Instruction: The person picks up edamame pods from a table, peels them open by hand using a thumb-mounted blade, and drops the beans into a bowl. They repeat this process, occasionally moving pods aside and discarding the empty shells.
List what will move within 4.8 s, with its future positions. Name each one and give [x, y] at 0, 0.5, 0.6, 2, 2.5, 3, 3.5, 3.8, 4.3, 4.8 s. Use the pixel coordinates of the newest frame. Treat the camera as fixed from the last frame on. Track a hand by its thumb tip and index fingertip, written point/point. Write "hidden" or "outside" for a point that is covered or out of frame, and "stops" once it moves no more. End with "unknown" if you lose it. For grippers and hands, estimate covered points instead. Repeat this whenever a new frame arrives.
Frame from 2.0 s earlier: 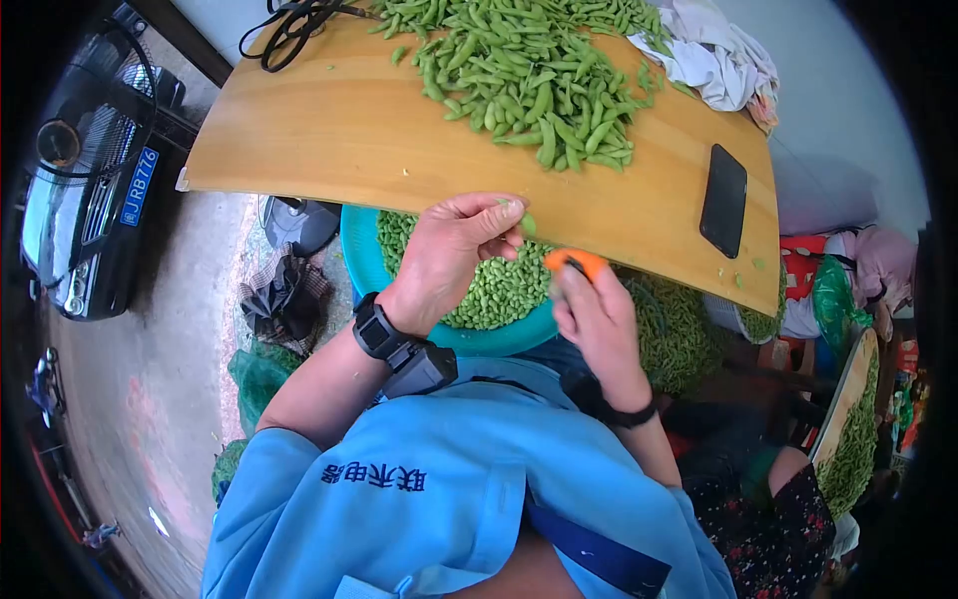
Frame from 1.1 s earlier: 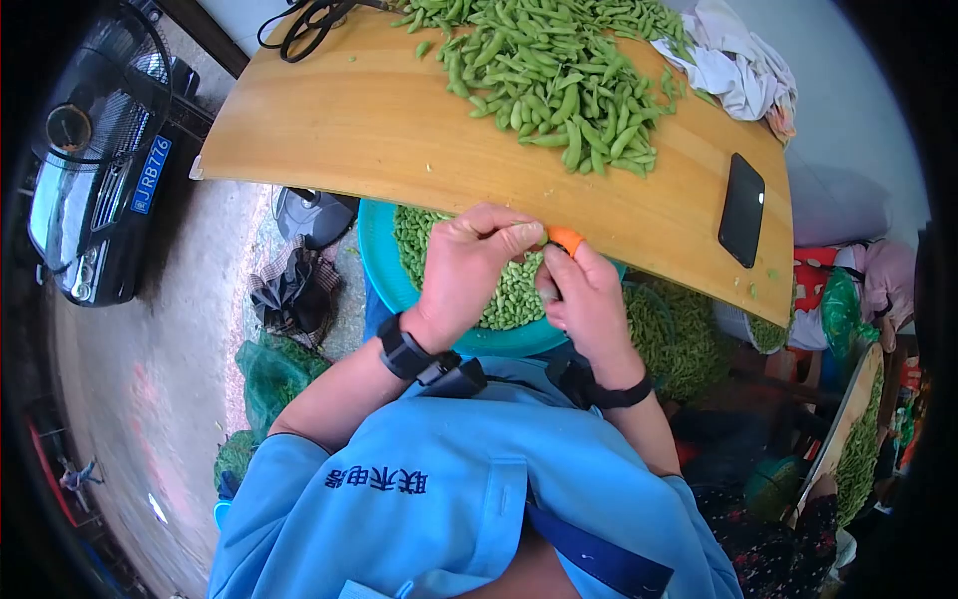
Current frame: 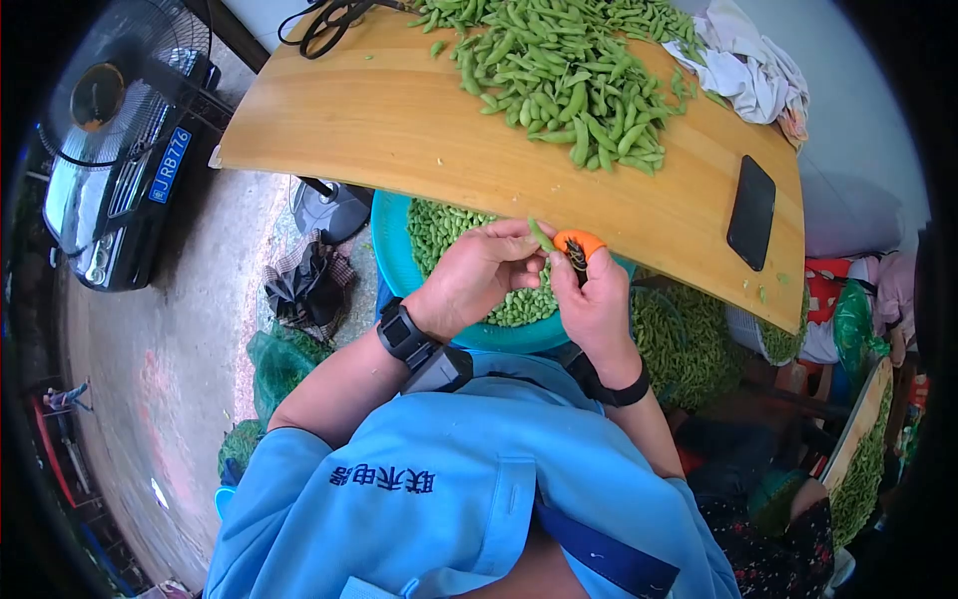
green edamame pod: [542, 238] [537, 245] [573, 256] hidden hidden hidden hidden hidden hidden hidden
green edamame pod: hidden hidden hidden [517, 207] [517, 214] [522, 216] [525, 227] [514, 228] [536, 232] [529, 221]
left hand: [529, 234]/[551, 238] [526, 261]/[539, 267] [521, 258]/[529, 257] [536, 218]/[540, 219] [531, 217]/[538, 216] [533, 217]/[544, 227] [532, 245]/[533, 247] [525, 239]/[534, 230] [525, 207]/[531, 218] [543, 208]/[533, 229]
right hand: [553, 258]/[559, 243] [544, 271]/[550, 247] [583, 273]/[590, 259] [547, 253]/[542, 224] [544, 255]/[536, 230] [545, 256]/[529, 257] [559, 250]/[552, 258] [543, 238]/[540, 243] [544, 246]/[541, 243] [554, 228]/[549, 232]

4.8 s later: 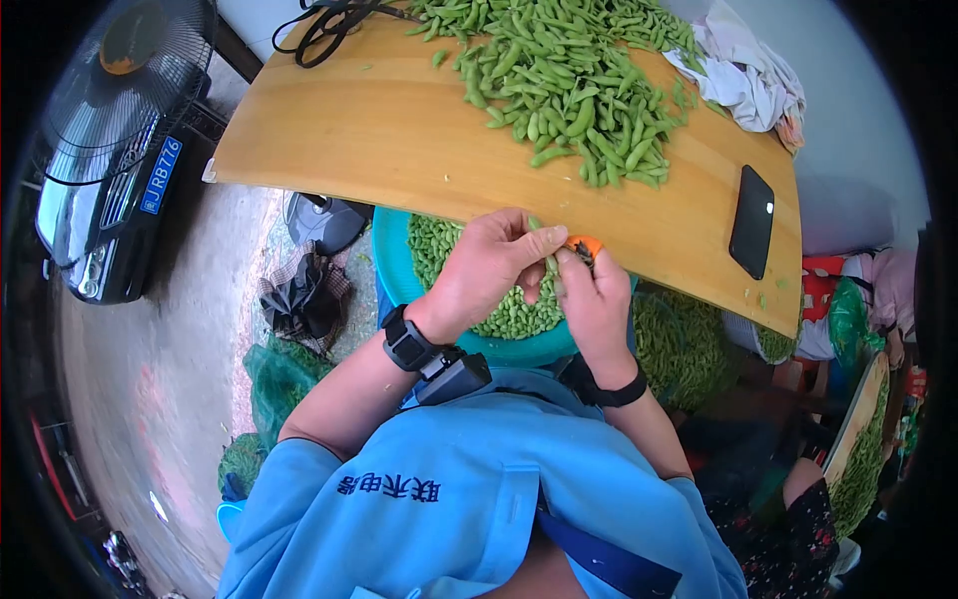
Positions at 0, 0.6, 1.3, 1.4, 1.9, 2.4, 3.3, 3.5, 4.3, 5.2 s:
green edamame pod: [543, 243] [543, 247] [545, 265] [540, 263] [544, 255] [541, 250] [542, 222] [541, 217] [579, 238] [688, 366]
left hand: [558, 230]/[547, 250] [545, 251]/[549, 248] [536, 231]/[550, 244] [533, 227]/[549, 242] [522, 215]/[543, 228] [539, 230]/[544, 245] [533, 224]/[548, 227] [538, 216]/[547, 229] [561, 252]/[571, 240] [546, 269]/[549, 258]
right hand: [570, 250]/[564, 254] [564, 253]/[557, 264] [561, 265]/[551, 273] [555, 261]/[546, 269] [553, 249]/[553, 259] [561, 234]/[558, 245] [555, 230]/[564, 229] [552, 233]/[556, 233] [564, 281]/[579, 283] [678, 386]/[678, 384]

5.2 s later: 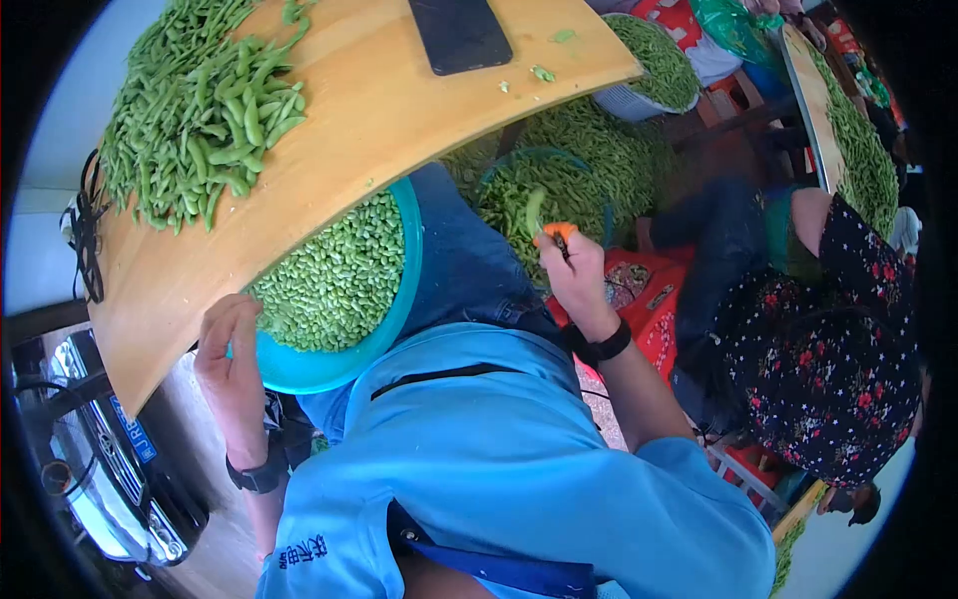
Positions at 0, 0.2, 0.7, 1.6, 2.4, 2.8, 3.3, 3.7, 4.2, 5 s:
green edamame pod: [211, 207] [211, 207] [213, 209] [218, 212] [234, 210] [227, 218] [211, 246] [239, 281] [229, 283] [243, 277]
left hand: [244, 316]/[246, 301] [197, 267]/[186, 247] [201, 215]/[185, 199] [210, 236]/[214, 229] [220, 225]/[222, 223] [214, 233]/[217, 230] [180, 261]/[196, 253] [214, 277]/[227, 275] [195, 290]/[214, 285] [212, 297]/[223, 285]
right hand: [541, 241]/[543, 237] [556, 288]/[558, 283] [553, 308]/[555, 305] [550, 268]/[553, 268] [550, 238]/[557, 234] [554, 238]/[560, 237] [421, 276]/[418, 245] [258, 283]/[262, 266] [254, 299]/[253, 277] [260, 292]/[252, 263]

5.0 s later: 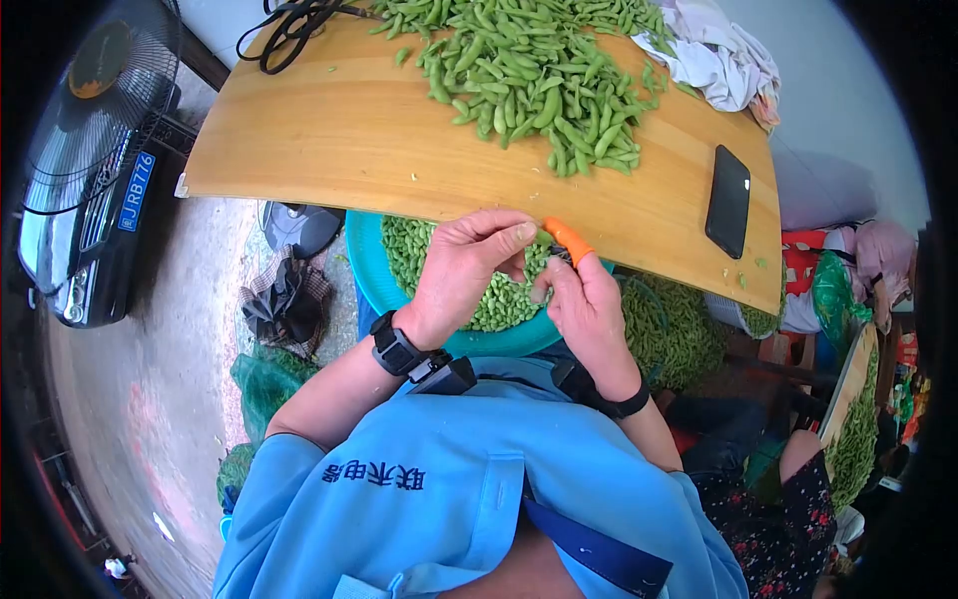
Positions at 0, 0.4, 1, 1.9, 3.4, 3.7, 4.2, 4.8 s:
green edamame pod: [540, 235] [536, 242] [533, 253] [543, 269] [563, 265] [643, 302] hidden hidden
left hand: [523, 226]/[533, 227] [522, 232]/[532, 233] [530, 247]/[533, 242] [540, 260]/[538, 261] [551, 267]/[562, 248] [520, 265]/[522, 246] [529, 165]/[548, 142] [505, 196]/[516, 199]
right hand: [555, 263]/[552, 233] [543, 266]/[539, 238] [538, 274]/[538, 249] [543, 281]/[543, 281] [553, 277]/[557, 264] [634, 304]/[635, 301] [663, 345]/[668, 336] [526, 216]/[518, 205]

